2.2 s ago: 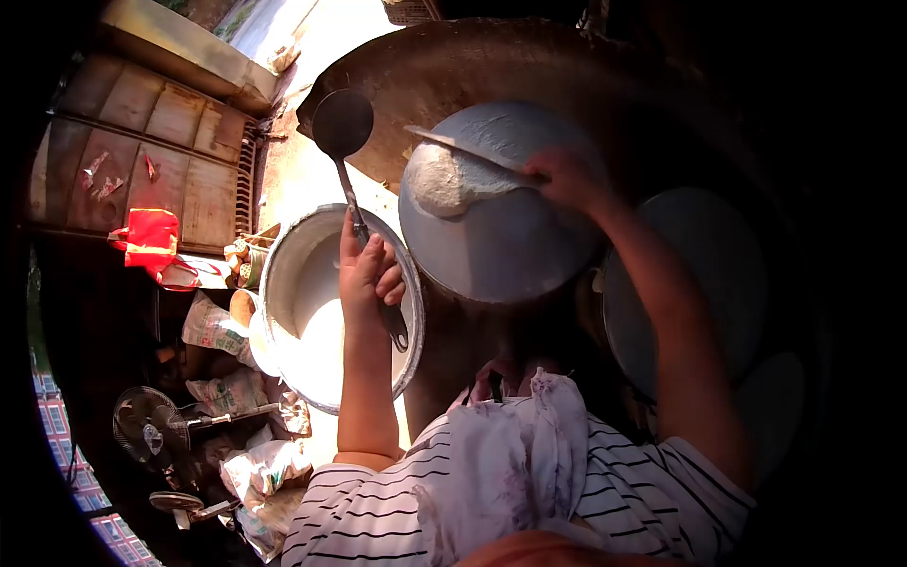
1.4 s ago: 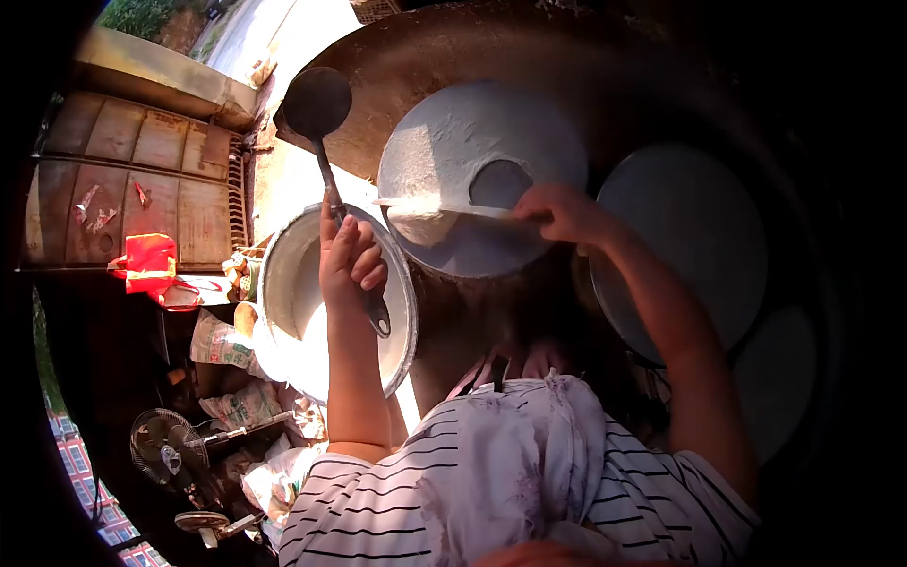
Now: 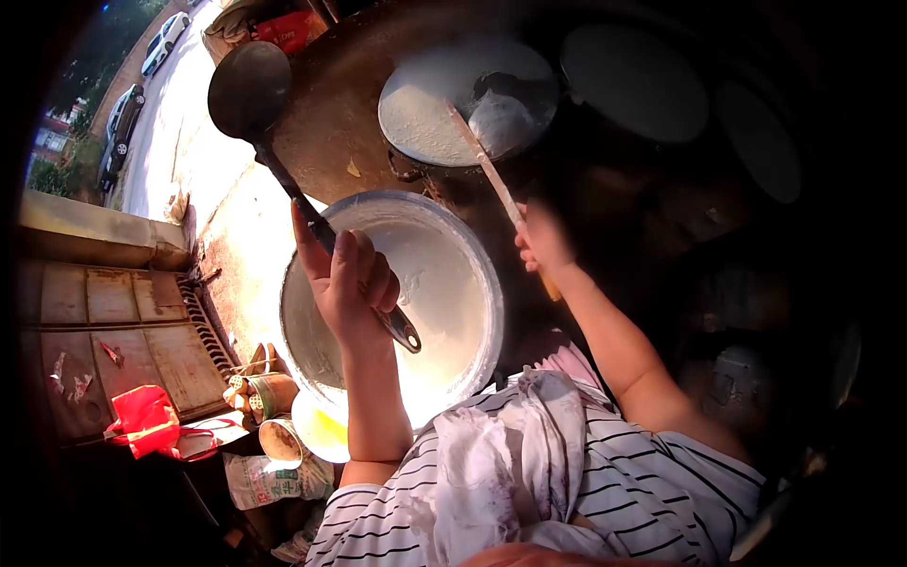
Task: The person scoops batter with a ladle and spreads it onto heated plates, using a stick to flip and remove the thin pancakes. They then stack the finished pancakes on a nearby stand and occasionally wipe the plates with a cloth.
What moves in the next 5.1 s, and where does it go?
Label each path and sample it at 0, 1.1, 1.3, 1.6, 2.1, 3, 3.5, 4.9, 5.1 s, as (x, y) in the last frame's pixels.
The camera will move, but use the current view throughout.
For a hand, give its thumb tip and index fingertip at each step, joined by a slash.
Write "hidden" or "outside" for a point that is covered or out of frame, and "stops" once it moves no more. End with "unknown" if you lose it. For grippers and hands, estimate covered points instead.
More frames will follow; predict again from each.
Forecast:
metal ladle: (288, 184) (512, 38) (487, 38) (477, 62) (494, 100) (466, 23) (755, 72) (844, 267) (849, 248)
flat wooden stick: (495, 181) (549, 94) (573, 94) (548, 92) (495, 96) (561, 80) (687, 178) (836, 312) (838, 318)
left hand: (345, 237)/(302, 203) (537, 68)/(510, 53) (482, 50)/(483, 53) (478, 64)/(478, 76) (501, 103)/(502, 118) (457, 33)/(465, 48) (747, 93)/(756, 128) (830, 265)/(840, 263) (837, 249)/(849, 245)
right hand: (515, 225)/(511, 209) (573, 126)/(567, 111) (597, 126)/(593, 114) (574, 109)/(564, 99) (544, 142)/(537, 126) (587, 103)/(577, 94) (701, 240)/(699, 220) (814, 320)/(820, 317) (816, 335)/(822, 331)

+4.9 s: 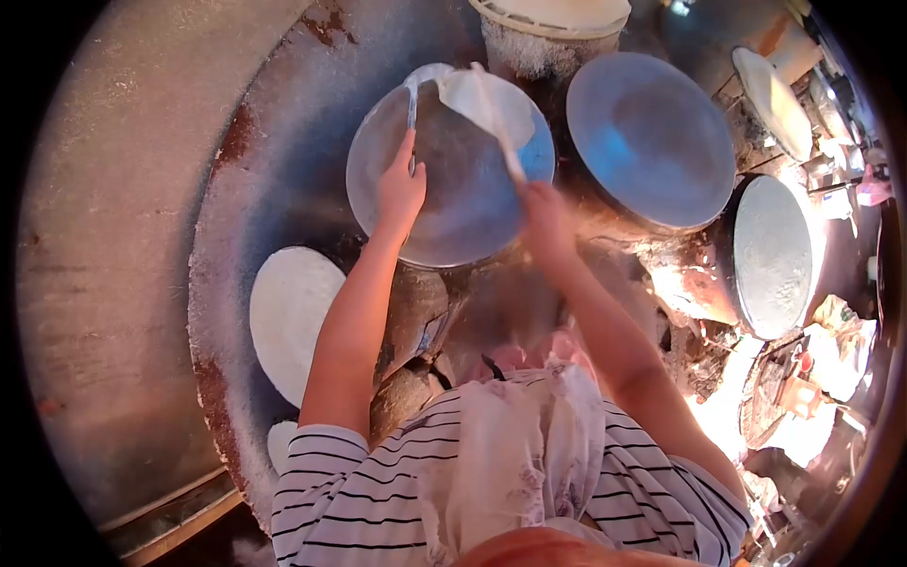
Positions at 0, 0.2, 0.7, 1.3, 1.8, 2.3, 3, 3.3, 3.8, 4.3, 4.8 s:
metal ladle: (412, 116) (373, 133) (332, 196) (352, 244) (339, 261) (324, 271) (348, 200) (298, 325) (271, 436) (288, 392) (374, 236)
flat wooden stick: (500, 130) (509, 111) (454, 112) (419, 136) (424, 175) (416, 154) (479, 186) (417, 250) (473, 271) (523, 244) (547, 179)
left hand: (421, 167)/(409, 133) (387, 172)/(367, 139) (371, 222)/(340, 206) (415, 253)/(358, 260) (406, 262)/(350, 277) (382, 270)/(327, 280) (407, 200)/(345, 203) (359, 331)/(294, 324) (335, 453)/(277, 431) (364, 425)/(298, 394) (447, 296)/(376, 254)
right hand: (525, 213)/(517, 190) (549, 188)/(540, 167) (519, 160)/(501, 146) (494, 125)/(473, 126) (500, 135)/(483, 146) (487, 115)/(472, 123) (553, 133)/(536, 139) (491, 280)/(480, 262) (502, 335)/(505, 312) (560, 304)/(558, 278) (588, 237)/(581, 214)

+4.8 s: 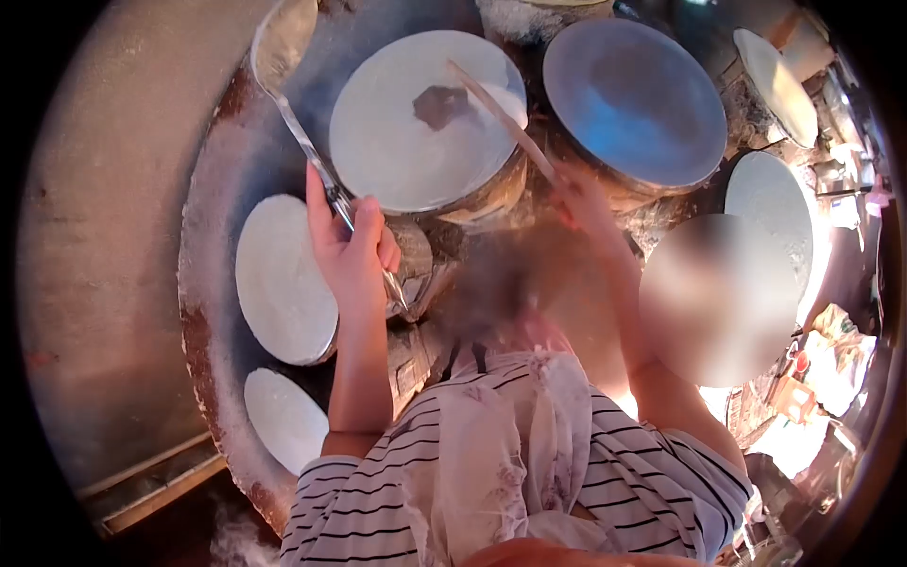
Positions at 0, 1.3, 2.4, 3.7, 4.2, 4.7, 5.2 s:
metal ladle: (312, 153) (347, 109) (361, 191) outside (483, 536) outside outside
flat wooden stick: (513, 128) (462, 100) (452, 169) (464, 547) (473, 545) outside outside
left hand: (372, 209)/(317, 173) (361, 123)/(346, 99) (358, 203)/(367, 239) outside (480, 535)/(479, 532) outside outside
right hand: (554, 186)/(549, 164) (525, 133)/(510, 120) (530, 201)/(514, 182) (466, 530)/(468, 526) (481, 539)/(483, 534) outside outside

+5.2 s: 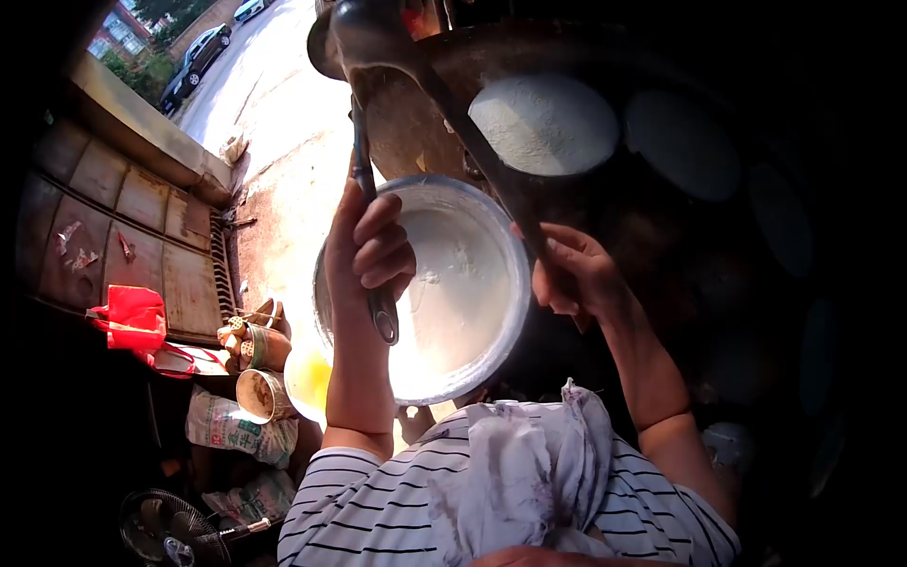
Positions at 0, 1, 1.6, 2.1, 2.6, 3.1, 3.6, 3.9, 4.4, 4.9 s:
metal ladle: (361, 159) (805, 513) (788, 518) (794, 506) (807, 483) (819, 460) (823, 452) (823, 460) hidden hidden
flat wooden stick: (489, 163) (727, 536) (754, 536) (770, 534) (770, 528) (781, 522) (780, 526) (794, 499) (794, 496) (795, 491)
left hand: (352, 176)/(353, 220) (806, 507)/(803, 503) (789, 516)/(788, 520) (791, 503)/(790, 507) (804, 478)/(805, 483) (814, 457)/(818, 458) (818, 452)/(821, 449) (816, 467)/(821, 457) unknown
right hand: (552, 242)/(518, 232) (703, 542)/(706, 544) (746, 511)/(747, 520) (755, 518)/(758, 524) (757, 513)/(762, 517) (763, 519)/(768, 519) (759, 530)/(763, 529) (771, 516)/(780, 509) (768, 524)/(777, 516) (768, 526)/(775, 519)

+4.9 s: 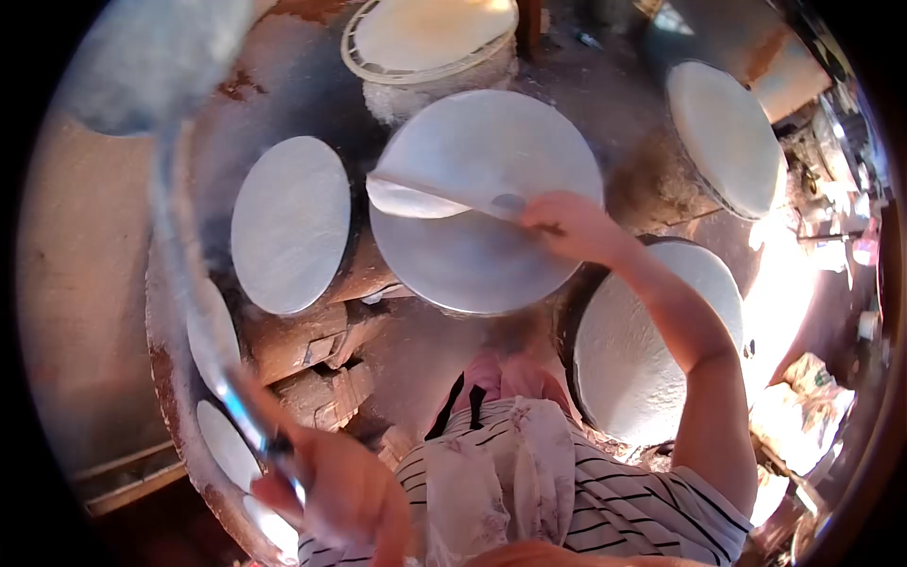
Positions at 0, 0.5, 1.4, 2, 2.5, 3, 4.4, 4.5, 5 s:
metal ladle: (191, 305) (307, 298) (313, 326) (228, 361) (246, 356) (335, 330) (457, 321) (460, 315) (272, 477)
flat wooden stick: (456, 197) (450, 176) (514, 293) (423, 335) (479, 340) (539, 295) (504, 291) (508, 286) (337, 415)
left hand: (242, 455)/(267, 364) (322, 327)/(310, 298) (331, 361)/(319, 321) (244, 393)/(234, 351) (263, 393)/(256, 349) (348, 371)/(341, 315) (474, 322)/(467, 324) (460, 326)/(454, 337) (312, 517)/(326, 533)
right hand: (548, 225)/(529, 215) (544, 203)/(520, 196) (581, 358)/(569, 342) (413, 365)/(425, 352) (475, 395)/(486, 376) (550, 362)/(551, 345) (514, 352)/(516, 330) (542, 332)/(545, 308) (513, 350)/(498, 335)

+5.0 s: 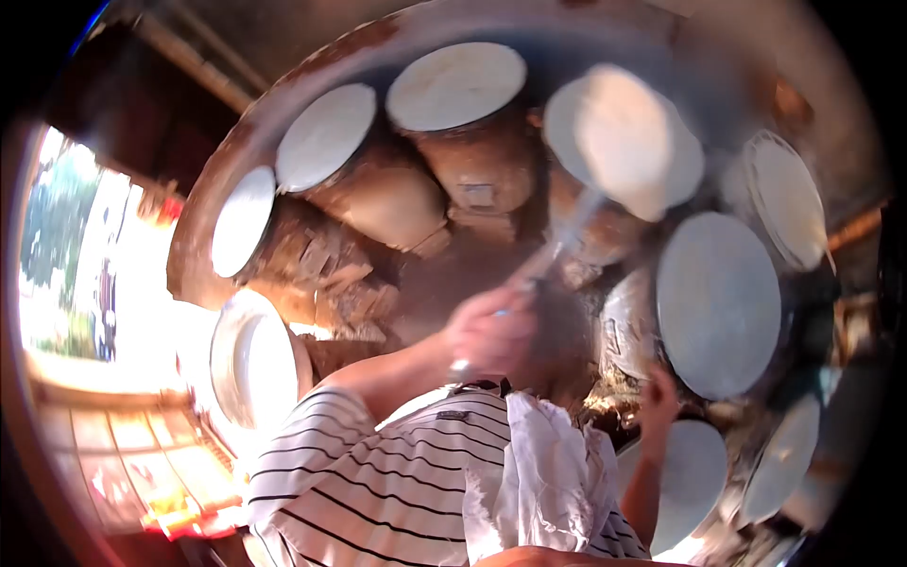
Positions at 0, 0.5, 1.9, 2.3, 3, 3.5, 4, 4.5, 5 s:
metal ladle: (567, 238) (252, 343) hidden hidden hidden hidden hidden hidden hidden
flat wooden stick: (522, 259) (362, 182) (462, 14) (475, 14) (519, 29) (545, 132) (471, 160) (542, 132) (539, 81)
thin pancake with browned spots: (456, 85) (456, 85) (456, 85) (457, 84) (451, 73) (453, 81) (448, 82) (447, 71) (449, 36)
left hand: (505, 301)/(494, 329) (247, 337)/(248, 341) (411, 60)/(411, 56) (416, 60)/(414, 52) (421, 120)/(424, 102) (419, 127)/(426, 115) (430, 129)/(432, 114) (432, 98)/(430, 93) (405, 34)/(402, 31)
right hand: (643, 389)/(651, 372) (404, 225)/(406, 209) (496, 44)/(503, 45) (485, 33)/(493, 35) (550, 49)/(551, 42) (581, 164)/(581, 143) (508, 201)/(509, 175) (554, 201)/(564, 185) (537, 123)/(544, 122)

